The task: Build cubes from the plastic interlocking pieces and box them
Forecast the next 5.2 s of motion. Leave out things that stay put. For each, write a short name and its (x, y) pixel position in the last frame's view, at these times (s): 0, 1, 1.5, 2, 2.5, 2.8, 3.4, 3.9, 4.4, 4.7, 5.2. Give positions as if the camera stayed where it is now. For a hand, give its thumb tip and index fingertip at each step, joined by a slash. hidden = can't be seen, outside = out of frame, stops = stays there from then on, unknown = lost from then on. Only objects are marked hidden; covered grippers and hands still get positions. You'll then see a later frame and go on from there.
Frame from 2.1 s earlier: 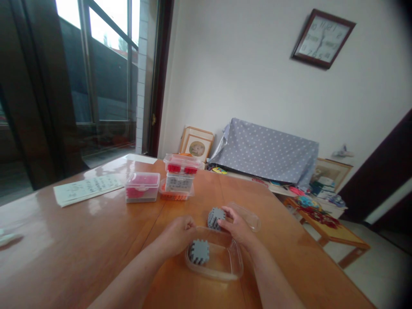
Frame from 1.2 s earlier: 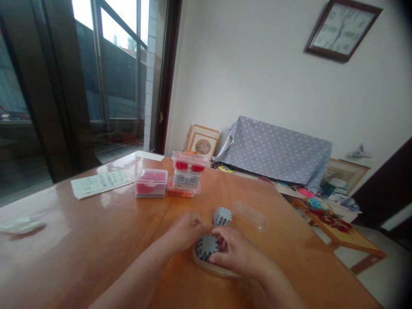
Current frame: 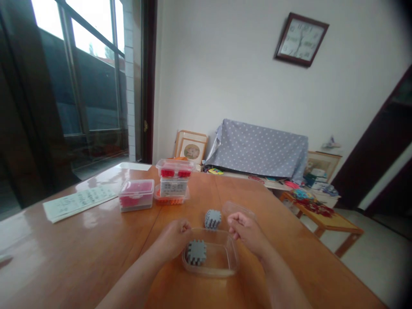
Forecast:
gray interlocking piece: (213, 215) (213, 215) (214, 214) (213, 213) (196, 243) (196, 245) (198, 251) (199, 248) (193, 245) stops
left hand: (189, 231)/(190, 235) (206, 208)/(204, 206) (215, 222)/(220, 210) (215, 223)/(216, 210) (200, 258)/(202, 242) (200, 261)/(201, 244) (200, 252)/(212, 254) (204, 242)/(215, 246) (192, 226)/(188, 225) (193, 231)/(189, 233) (192, 231)/(187, 233)
right hand: (229, 220)/(229, 224) (234, 217)/(232, 228) (235, 215)/(232, 226) (235, 215)/(231, 227) (231, 220)/(231, 230) (231, 221)/(232, 231) (230, 221)/(231, 231) (231, 219)/(231, 230) (230, 220)/(230, 229) (230, 220)/(230, 228) (221, 216)/(222, 208)

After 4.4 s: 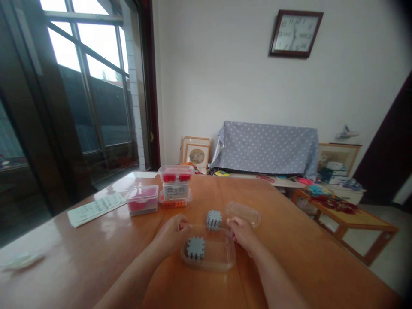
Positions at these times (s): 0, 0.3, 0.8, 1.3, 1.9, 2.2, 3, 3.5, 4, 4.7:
gray interlocking piece: (214, 215) (214, 215) (214, 215) (214, 218) (207, 242) (209, 249) (206, 250) (206, 250) hidden hidden
gray interlocking piece: hidden hidden hidden hidden (206, 216) (206, 216) (209, 217) (211, 214) (207, 244) (205, 247)
right hand: (228, 219)/(230, 228) (228, 219)/(229, 227) (219, 215)/(220, 208) (214, 223)/(211, 208) (207, 251)/(206, 238) (210, 259)/(209, 244) (212, 225)/(212, 209) (212, 222)/(213, 211) (211, 259)/(209, 242) (213, 245)/(208, 244)

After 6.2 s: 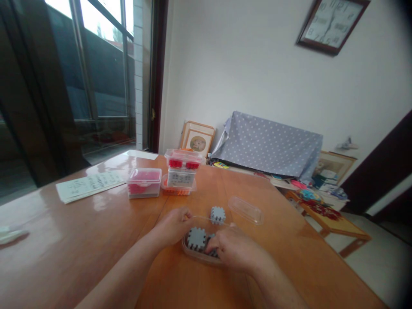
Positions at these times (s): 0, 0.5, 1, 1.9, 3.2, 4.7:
gray interlocking piece: (218, 212) (218, 212) (217, 213) (217, 212) (214, 242) (214, 245)
right hand: (219, 251)/(204, 256) (230, 211)/(223, 208) (220, 216)/(221, 203) (218, 219)/(218, 208) (220, 256)/(221, 243) (216, 235)/(212, 230)

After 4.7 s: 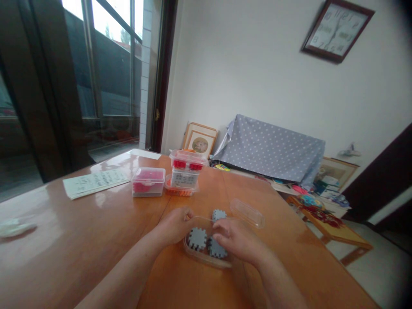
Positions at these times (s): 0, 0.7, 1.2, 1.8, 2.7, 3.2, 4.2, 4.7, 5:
gray interlocking piece: (219, 215) (219, 215) (227, 215) (218, 243) (217, 245) (217, 245) hidden hidden hidden
gray interlocking piece: hidden hidden (218, 216) (218, 216) (218, 216) (219, 216) (221, 241) (219, 244) (216, 245)
right hand: (219, 235)/(214, 231) (220, 223)/(222, 209) (228, 220)/(229, 212) (223, 256)/(223, 239) (225, 225)/(223, 223) (219, 223)/(221, 208) (225, 252)/(226, 239) (223, 259)/(225, 244) (227, 237)/(230, 236)

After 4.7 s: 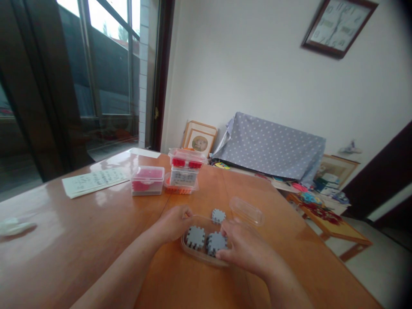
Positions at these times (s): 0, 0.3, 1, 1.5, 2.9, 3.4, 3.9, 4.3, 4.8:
gray interlocking piece: (218, 215) (218, 215) (218, 215) (215, 219) (215, 242) (215, 242) (215, 242) hidden hidden
gray interlocking piece: hidden hidden hidden hidden (217, 216) (218, 216) (222, 231) (217, 240) (216, 240)
right hand: (221, 256)/(224, 241) (226, 235)/(229, 234) (219, 222)/(221, 215) (217, 229)/(216, 215) (222, 214)/(223, 208) (218, 222)/(220, 214) (225, 243)/(224, 228) (221, 256)/(219, 234) (222, 253)/(220, 231)

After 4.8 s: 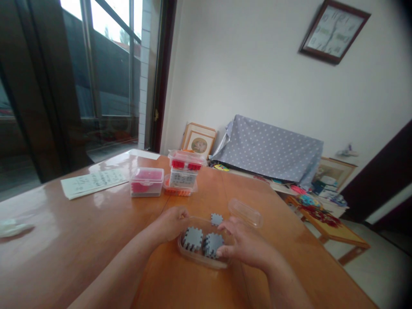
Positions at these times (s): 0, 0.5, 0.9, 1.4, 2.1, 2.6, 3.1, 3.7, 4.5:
gray interlocking piece: (216, 220) (216, 220) (218, 219) (219, 224) (228, 218) (220, 235) (215, 242) (219, 239) (219, 239)
right hand: (221, 255)/(218, 233) (223, 220)/(223, 211) (216, 226)/(220, 219) (217, 229)/(225, 225) (227, 223)/(231, 219) (225, 247)/(224, 232) (222, 252)/(220, 232) (260, 216)/(258, 213) (254, 223)/(251, 228)

